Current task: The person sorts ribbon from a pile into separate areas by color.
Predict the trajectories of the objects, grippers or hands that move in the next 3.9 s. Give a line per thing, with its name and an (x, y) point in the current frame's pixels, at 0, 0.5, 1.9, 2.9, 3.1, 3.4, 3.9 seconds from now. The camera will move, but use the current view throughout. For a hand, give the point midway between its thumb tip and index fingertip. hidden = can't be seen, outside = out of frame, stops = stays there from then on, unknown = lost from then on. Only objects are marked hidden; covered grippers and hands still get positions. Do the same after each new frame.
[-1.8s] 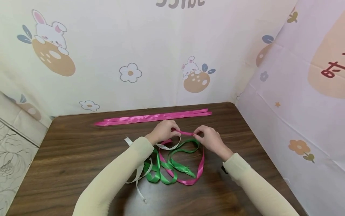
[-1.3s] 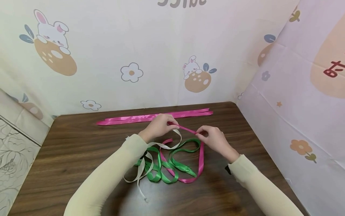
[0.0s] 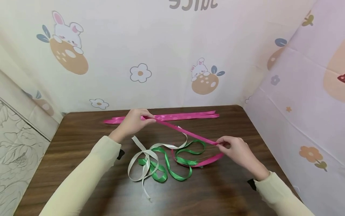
pink satin ribbon: (193, 135) (189, 130) (174, 123) (170, 122) stops
left hand: (160, 121) (145, 119) (117, 124) stops
right hand: (223, 147) (233, 141) (239, 123) (231, 119) (229, 118) (227, 119) (225, 119)

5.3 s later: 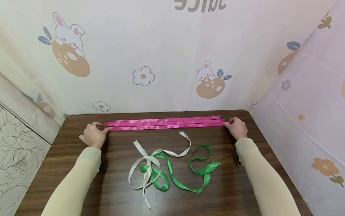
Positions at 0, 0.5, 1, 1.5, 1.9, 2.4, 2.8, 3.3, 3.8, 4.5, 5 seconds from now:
white ribbon: (158, 151) (158, 151) (158, 151) (158, 151) (158, 151) (158, 151) (158, 151) (158, 151) (164, 151) (166, 148) (168, 148)
left hand: (109, 127) (107, 128) (107, 128) (118, 125) (130, 126) (146, 133) (157, 140) (165, 150) (167, 152) (170, 149) (172, 152)
right hand: (233, 123) (233, 124) (238, 124) (234, 122) (220, 127) (203, 135) (191, 143) (182, 148) (177, 151) (177, 148) (186, 140)

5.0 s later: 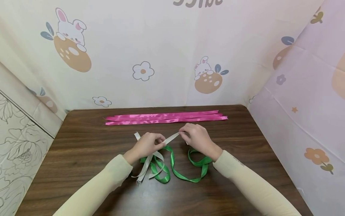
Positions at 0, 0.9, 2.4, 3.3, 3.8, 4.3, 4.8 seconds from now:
white ribbon: (167, 141) (172, 127) (171, 125) (170, 129) stops
left hand: (171, 145) (157, 134) (132, 125) (130, 130) (129, 130) (128, 129) (123, 129)
right hand: (185, 133) (207, 120) (219, 125) (220, 128) (221, 129) (224, 129) (228, 128)

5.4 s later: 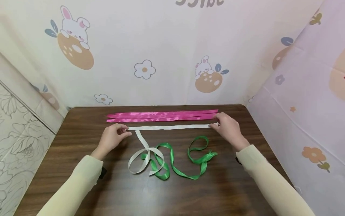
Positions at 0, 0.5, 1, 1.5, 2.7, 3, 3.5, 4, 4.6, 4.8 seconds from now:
white ribbon: (146, 157) (146, 157) (146, 157) (146, 150) (152, 145) (160, 140) (167, 133) (171, 130) stops
left hand: (134, 132) (143, 147) (146, 153) (149, 148) (154, 148) (151, 146) (141, 142) (134, 140) (125, 134) (123, 132)
right hand: (217, 123) (192, 133) (176, 141) (164, 147) (173, 141) (185, 134) (206, 127) (220, 124) (228, 124) (230, 124)

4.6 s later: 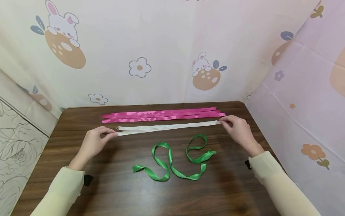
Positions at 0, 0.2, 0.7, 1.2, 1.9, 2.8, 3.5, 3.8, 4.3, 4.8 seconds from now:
left hand: (121, 135) (119, 133) (119, 132) (121, 133) (119, 132) (115, 131) (121, 132) (130, 133) (139, 136) (152, 141)
right hand: (227, 122) (229, 122) (229, 124) (227, 127) (226, 126) (228, 125) (233, 125) (224, 126) (208, 130) (190, 136)

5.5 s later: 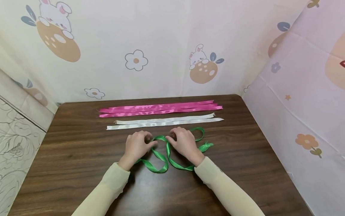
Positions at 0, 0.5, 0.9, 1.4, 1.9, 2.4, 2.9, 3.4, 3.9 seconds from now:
green satin ribbon: (168, 148) (168, 146) (167, 141) (167, 139) (168, 137) (169, 134) (169, 132) (170, 129) (170, 129)
left hand: (159, 141) (159, 144) (157, 143) (158, 142) (158, 139) (151, 136) (138, 134) (125, 133) (116, 133)
right hand: (173, 137) (172, 144) (176, 143) (179, 142) (186, 138) (198, 132) (211, 129) (225, 125) (228, 123)

